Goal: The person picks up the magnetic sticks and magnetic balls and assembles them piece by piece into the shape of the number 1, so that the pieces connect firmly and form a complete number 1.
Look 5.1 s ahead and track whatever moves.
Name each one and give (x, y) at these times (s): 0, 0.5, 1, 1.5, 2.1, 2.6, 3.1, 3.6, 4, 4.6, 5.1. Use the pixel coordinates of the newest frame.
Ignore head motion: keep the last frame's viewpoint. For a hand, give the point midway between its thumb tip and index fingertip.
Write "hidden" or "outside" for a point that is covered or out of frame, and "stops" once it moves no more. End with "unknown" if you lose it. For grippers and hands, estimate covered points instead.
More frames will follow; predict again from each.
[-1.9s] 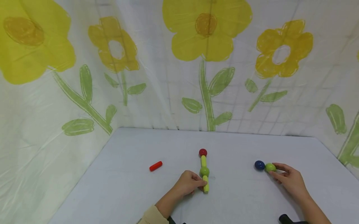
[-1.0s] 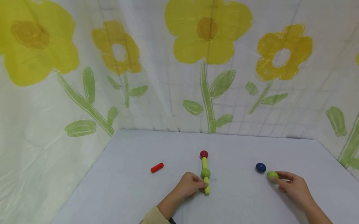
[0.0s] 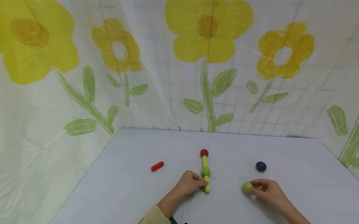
green magnetic ball: (247, 188) (230, 190) (217, 197) (210, 198) (208, 197) (208, 196) (207, 195) (205, 190) stops
left hand: (205, 185) (205, 185) (205, 184) (205, 184) (204, 184) (204, 184) (200, 180) (173, 163) (155, 165) (155, 167) (158, 167)
right hand: (247, 187) (229, 190) (215, 197) (207, 198) (205, 196) (206, 196) (205, 195) (203, 190) stops

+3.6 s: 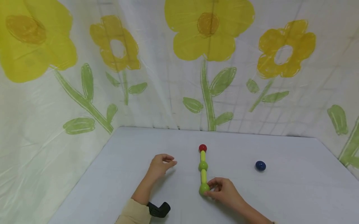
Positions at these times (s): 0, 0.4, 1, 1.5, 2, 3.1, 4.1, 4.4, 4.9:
green magnetic ball: (204, 190) (204, 189) (205, 188) (205, 189) (205, 188) (204, 182) stops
red magnetic stick: (157, 165) (158, 165) (158, 165) (160, 164) (169, 166) (187, 177) (196, 192) stops
left hand: (173, 162) (154, 165) (154, 167) (157, 166) (167, 166) (184, 177) (196, 192) stops
right hand: (203, 190) (203, 189) (203, 189) (204, 189) (203, 188) (203, 182) stops

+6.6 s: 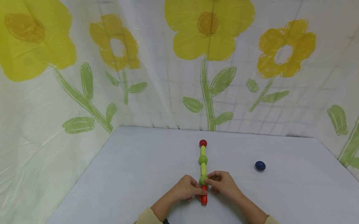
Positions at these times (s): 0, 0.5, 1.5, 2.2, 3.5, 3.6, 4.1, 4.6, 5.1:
right hand: (203, 179) (203, 179) (202, 179) (208, 175) (249, 153) (252, 154) (257, 157) (258, 160) (258, 164)

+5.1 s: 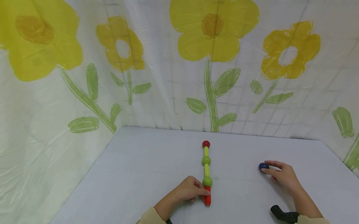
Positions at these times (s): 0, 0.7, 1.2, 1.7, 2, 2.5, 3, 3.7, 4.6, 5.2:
dark blue magnetic ball: (264, 167) (264, 167) (264, 166) (264, 166) (263, 165) (258, 170) (253, 175) (236, 187) (215, 205) (210, 207)
right hand: (262, 165) (262, 166) (263, 166) (262, 166) (263, 165) (257, 170) (251, 174) (233, 188) (212, 206) (207, 207)

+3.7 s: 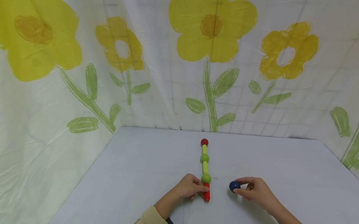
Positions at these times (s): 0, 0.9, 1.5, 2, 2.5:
dark blue magnetic ball: (234, 187) (213, 205) (208, 206) stops
right hand: (232, 187) (210, 205) (206, 207) stops

